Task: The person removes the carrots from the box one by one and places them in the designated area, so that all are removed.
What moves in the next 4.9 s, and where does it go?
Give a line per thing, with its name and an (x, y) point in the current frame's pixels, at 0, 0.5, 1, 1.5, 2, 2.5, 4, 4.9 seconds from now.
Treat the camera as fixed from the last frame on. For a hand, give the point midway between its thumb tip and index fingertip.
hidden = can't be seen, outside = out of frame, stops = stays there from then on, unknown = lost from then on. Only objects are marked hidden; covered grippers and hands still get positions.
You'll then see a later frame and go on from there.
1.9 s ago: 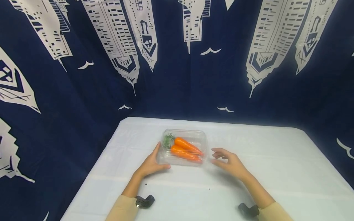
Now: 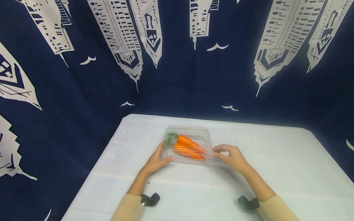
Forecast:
clear plastic hinged box lid: (188, 139) (188, 139) (187, 137) (188, 135) (188, 126) (190, 119) (191, 113) (191, 113)
right hand: (216, 153) (215, 151) (214, 149) (215, 149) (217, 134) (219, 120) (215, 126) (195, 134)

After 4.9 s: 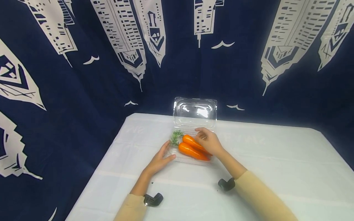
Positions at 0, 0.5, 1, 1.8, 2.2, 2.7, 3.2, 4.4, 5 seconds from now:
orange carrot with green top: (192, 152) (192, 152) (191, 151) (191, 152) (191, 152) (191, 148) (193, 141) (221, 142) (231, 146)
right hand: (199, 134) (193, 145) (192, 148) (191, 151) (190, 150) (191, 146) (195, 139) (224, 137) (235, 141)

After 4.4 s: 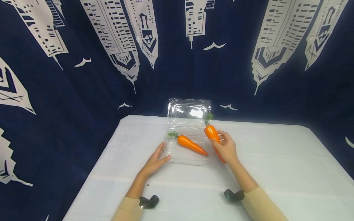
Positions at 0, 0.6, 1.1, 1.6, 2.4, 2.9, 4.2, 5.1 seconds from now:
orange carrot with green top: (215, 141) (225, 145) (228, 150) (228, 152) stops
right hand: (217, 136) (229, 140) (232, 146) (231, 147) (232, 151) (233, 149) (200, 138) (193, 143)

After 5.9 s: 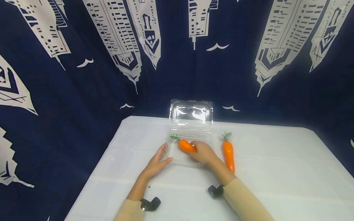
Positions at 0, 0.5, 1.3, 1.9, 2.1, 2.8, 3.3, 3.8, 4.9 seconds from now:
orange carrot with green top: (191, 149) (191, 146) (198, 138) (216, 143) (220, 143) (236, 149) (250, 152) (258, 155) (259, 158)
right hand: (193, 148) (194, 145) (202, 136) (219, 140) (225, 140) (242, 147) (256, 150) (264, 152) (265, 156)

